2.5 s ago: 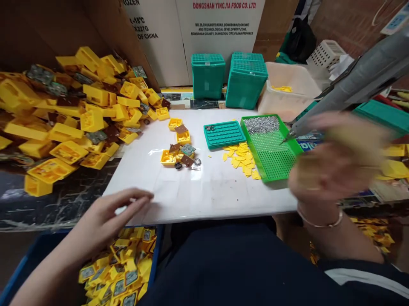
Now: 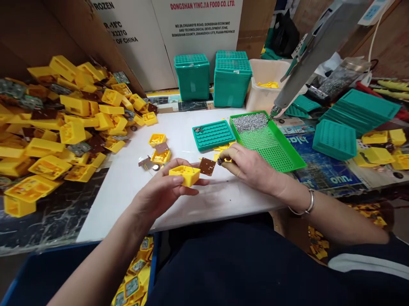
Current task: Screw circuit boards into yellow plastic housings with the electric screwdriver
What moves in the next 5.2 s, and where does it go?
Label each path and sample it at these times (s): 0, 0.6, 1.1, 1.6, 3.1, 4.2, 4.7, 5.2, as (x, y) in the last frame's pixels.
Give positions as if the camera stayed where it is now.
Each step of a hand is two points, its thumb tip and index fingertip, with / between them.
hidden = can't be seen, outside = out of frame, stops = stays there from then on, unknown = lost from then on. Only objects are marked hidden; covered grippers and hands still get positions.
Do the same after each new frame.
yellow plastic housing: (184, 175) (206, 180) (209, 181) (207, 179) (206, 178) (210, 185) (214, 188) (219, 186)
brown and green circuit board: (206, 167) (198, 163) (208, 163) (217, 164) (210, 189) (210, 186) (214, 188) (220, 186)
small round black speaker: (220, 162) (219, 170) (216, 183) hidden hidden hidden hidden hidden
left hand: (189, 178)/(191, 168) (210, 189)/(206, 171) (218, 192)/(212, 172) (218, 184)/(211, 171) (215, 182)/(211, 171) (206, 181)/(214, 171) (214, 189)/(220, 178) (219, 186)/(222, 175)
right hand: (222, 162)/(221, 161) (217, 170)/(218, 175) (218, 185)/(216, 183) (221, 182)/(213, 185) (219, 192)/(212, 187) (216, 182)/(209, 181) (218, 188)/(216, 177) unknown

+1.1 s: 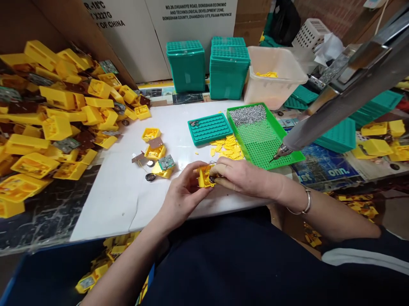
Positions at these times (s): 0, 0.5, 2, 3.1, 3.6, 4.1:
yellow plastic housing: (205, 177) (203, 175) (202, 174) (206, 181) (211, 184) (216, 181)
brown and green circuit board: (203, 159) (213, 159) (206, 185) (206, 182) (211, 184) (216, 181)
left hand: (214, 188)/(208, 167) (214, 180)/(208, 166) (211, 178)/(207, 166) (202, 177)/(210, 167) (211, 185)/(216, 173) (216, 182)/(219, 170)

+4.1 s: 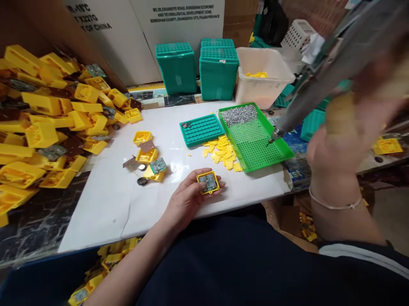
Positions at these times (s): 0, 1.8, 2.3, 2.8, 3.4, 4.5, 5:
grey electric screwdriver: (329, 72) (303, 86) (295, 86) (317, 89) (349, 92) (312, 101) (305, 82)
yellow plastic housing: (208, 183) (222, 179) (223, 179) (222, 180) (216, 177) (216, 182) (216, 182)
brown and green circuit board: (208, 183) (222, 179) (223, 179) (222, 180) (216, 177) (216, 182) (216, 182)
left hand: (207, 183)/(211, 172) (224, 180)/(225, 168) (224, 179)/(224, 169) (224, 180)/(221, 166) (224, 181)/(221, 181) (219, 180)/(219, 166) (219, 177)/(221, 173)

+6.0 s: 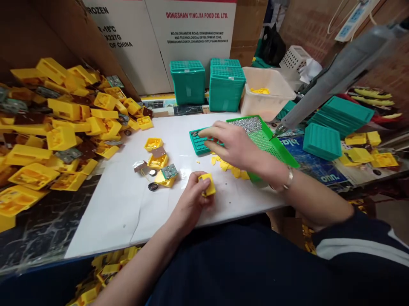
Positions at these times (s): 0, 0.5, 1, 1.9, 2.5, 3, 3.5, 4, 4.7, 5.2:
yellow plastic housing: (207, 184) (207, 188) (203, 185) (207, 189) (200, 181) (206, 185) (198, 194) (199, 189) (213, 185) (218, 189)
small flat yellow cover: hidden hidden hidden hidden hidden hidden (215, 161) (213, 160) (220, 185) (217, 189)
left hand: (210, 180)/(208, 177) (203, 182)/(207, 178) (214, 190)/(202, 173) (208, 182)/(207, 177) (209, 187)/(198, 172) (213, 190)/(209, 177) (200, 187)/(202, 183) (201, 183)/(202, 178) (217, 184)/(216, 176) (224, 194)/(225, 185)
right hand: (211, 142)/(200, 139) (198, 132)/(196, 134) (203, 177)/(201, 178) (205, 133)/(202, 134) (199, 170)/(200, 173) (203, 185)/(206, 173) (217, 157)/(214, 158) (215, 164)/(211, 163) (222, 183)/(220, 177) (219, 189)/(216, 182)

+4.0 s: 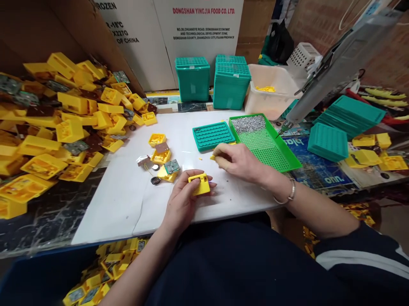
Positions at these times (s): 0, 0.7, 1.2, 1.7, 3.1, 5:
grey electric screwdriver: (329, 76) (329, 76) (329, 76) (329, 76) (308, 94) hidden
yellow plastic housing: (199, 184) (213, 181) (218, 186) (220, 187) (229, 184) (229, 181)
small flat yellow cover: (214, 157) (221, 181) (217, 186) (220, 183) (228, 181) (228, 177)
left hand: (202, 179)/(203, 174) (218, 181)/(216, 173) (224, 190)/(226, 181) (228, 182)/(226, 180) (240, 181)/(234, 177) (233, 179)/(230, 172)
right hand: (217, 160)/(213, 160) (223, 179)/(220, 174) (219, 185)/(217, 179) unknown

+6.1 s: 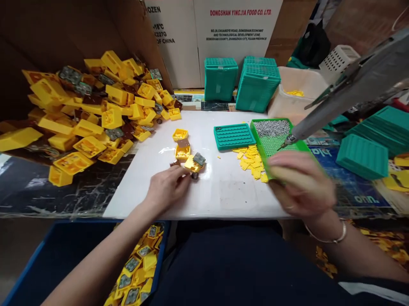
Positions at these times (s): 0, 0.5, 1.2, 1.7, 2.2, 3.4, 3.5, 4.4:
yellow plastic housing: (194, 166) (208, 170) (208, 170) (234, 169) (236, 173) (227, 194) (229, 193) (229, 185)
brown and green circuit board: (199, 159) (212, 163) (212, 163) (233, 162) (234, 166) (225, 178) (227, 177) (236, 172)
small round black speaker: (194, 176) (212, 176) (238, 177) hidden hidden (246, 189) (246, 189) (239, 190)
yellow plastic housing: (183, 152) (193, 164) (202, 165) (184, 173) (178, 172) stops
yellow plastic housing: (180, 135) (177, 146) hidden hidden (154, 177) stops
brown and green circuit board: (183, 144) (194, 157) (210, 179) (197, 177) hidden (199, 176) stops
left hand: (189, 176)/(191, 177) (186, 169)/(200, 158) (200, 172)/(210, 158) (189, 176)/(188, 170) (238, 173)/(239, 161) (234, 198)/(234, 189) (238, 199)/(236, 187) (241, 191)/(237, 179)
right hand: (266, 178)/(266, 166) (216, 185)/(215, 184) (237, 182)/(238, 177) (240, 163)/(237, 160) (253, 180)/(251, 177) (246, 191)/(243, 190) (246, 192)/(241, 190) (253, 188)/(243, 181)

